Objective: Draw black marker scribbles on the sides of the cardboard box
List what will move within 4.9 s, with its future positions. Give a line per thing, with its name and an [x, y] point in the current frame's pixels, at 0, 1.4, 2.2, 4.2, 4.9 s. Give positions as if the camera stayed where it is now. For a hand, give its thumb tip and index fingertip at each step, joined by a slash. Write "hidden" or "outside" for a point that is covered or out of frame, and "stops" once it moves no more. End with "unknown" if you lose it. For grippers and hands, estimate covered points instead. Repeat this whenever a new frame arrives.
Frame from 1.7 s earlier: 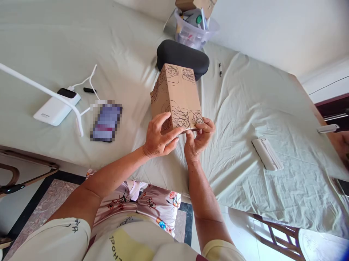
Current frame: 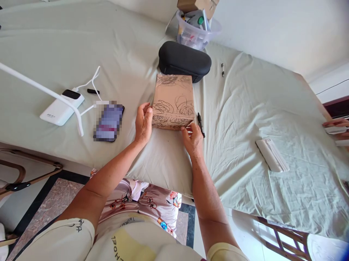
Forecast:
cardboard box with black scribbles: [173, 102] [176, 101] [168, 96] [189, 111] [177, 100]
left hand: [150, 109]/[150, 104] [146, 106]/[148, 107] [153, 111]/[151, 109] [165, 134]/[159, 98] [144, 103]/[152, 104]
right hand: [181, 126]/[183, 126] [191, 126]/[194, 117] [179, 128]/[179, 123] [206, 123]/[230, 111] [193, 126]/[207, 111]

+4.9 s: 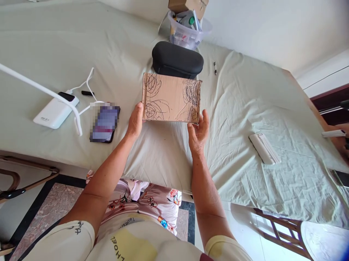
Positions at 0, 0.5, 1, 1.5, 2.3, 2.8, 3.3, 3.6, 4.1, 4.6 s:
cardboard box with black scribbles: [172, 99] [170, 105] [171, 104] [168, 104] [166, 102] [169, 102] [169, 101] [171, 100] [174, 105] [175, 104]
left hand: [139, 103]/[147, 104] [152, 109]/[146, 96] [158, 117]/[163, 108] [158, 120]/[169, 109] [172, 129]/[183, 119] [152, 111]/[143, 95] [150, 114]/[143, 105] [150, 109]/[141, 101] [153, 115]/[143, 96] [158, 117]/[148, 97]
right hand: [189, 123]/[202, 109] [193, 121]/[196, 115] [193, 122]/[194, 114] [186, 123]/[189, 116] [186, 123]/[188, 116] [187, 122]/[195, 113] [177, 127]/[183, 125] [186, 123]/[194, 114] [198, 123]/[204, 115] [195, 124]/[204, 115]

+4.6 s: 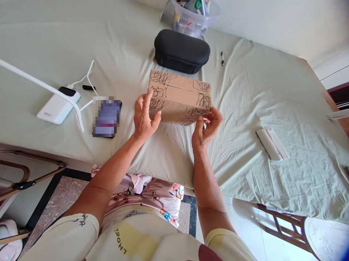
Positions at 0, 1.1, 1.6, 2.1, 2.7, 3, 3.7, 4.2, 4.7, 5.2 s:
left hand: [161, 112]/[151, 91] [169, 116]/[175, 102] [166, 114]/[174, 101] [167, 112]/[165, 94] [157, 112]/[152, 91] [154, 112]/[145, 94] [152, 112]/[145, 99] [149, 105]/[145, 95] [161, 114]/[158, 100] [162, 117]/[166, 102]
right hand: [200, 118]/[210, 109] [177, 118]/[179, 103] [190, 114]/[199, 101] [187, 121]/[207, 104] [183, 123]/[192, 108] [183, 123]/[192, 109] [183, 123]/[190, 109] [198, 116]/[209, 105] [189, 118]/[197, 104] [181, 119]/[186, 105]

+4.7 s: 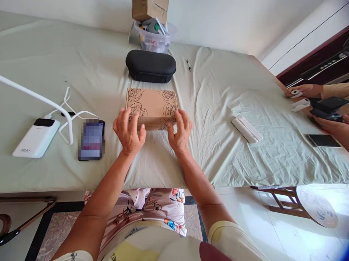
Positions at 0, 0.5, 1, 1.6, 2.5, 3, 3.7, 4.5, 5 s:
left hand: [143, 125]/[138, 114] [146, 127]/[145, 114] [140, 126]/[129, 109] [141, 124]/[131, 108] [136, 126]/[130, 115] [139, 126]/[137, 117] [137, 125]/[135, 114] [150, 127]/[153, 115] [139, 123]/[134, 109]
right hand: [169, 124]/[173, 110] [164, 126]/[164, 113] [166, 129]/[170, 110] [166, 127]/[174, 109] [176, 125]/[185, 110] [177, 124]/[185, 111] [174, 123]/[183, 109] [158, 128]/[156, 114] [169, 125]/[177, 107]

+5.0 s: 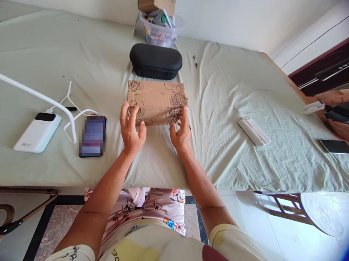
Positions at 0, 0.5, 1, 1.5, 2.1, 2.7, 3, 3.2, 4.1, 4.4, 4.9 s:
left hand: [141, 121]/[137, 106] [143, 123]/[128, 105] [143, 124]/[126, 106] [143, 125]/[125, 107] [139, 123]/[127, 110] [144, 122]/[140, 110] [157, 129]/[153, 117] [155, 128]/[152, 117] [148, 124]/[140, 113] [145, 122]/[138, 112] [157, 124]/[142, 113]

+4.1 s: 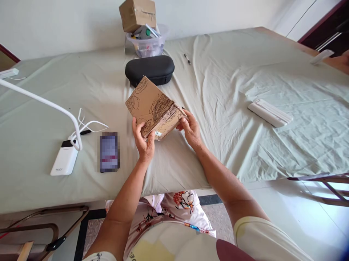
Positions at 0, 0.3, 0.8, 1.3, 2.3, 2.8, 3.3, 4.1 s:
left hand: [153, 132]/[144, 123] [150, 131]/[142, 123] [161, 130]/[146, 123] [159, 130]/[142, 120] [158, 130]/[139, 116] [145, 126]/[142, 116] [139, 127]/[137, 113] [127, 125]/[128, 119]
right hand: [181, 118]/[178, 110] [163, 134]/[165, 121] [165, 132]/[170, 115] [168, 131]/[166, 121] [163, 132]/[165, 126] [187, 113]/[188, 111] [186, 114]/[185, 117] [177, 121]/[176, 115]

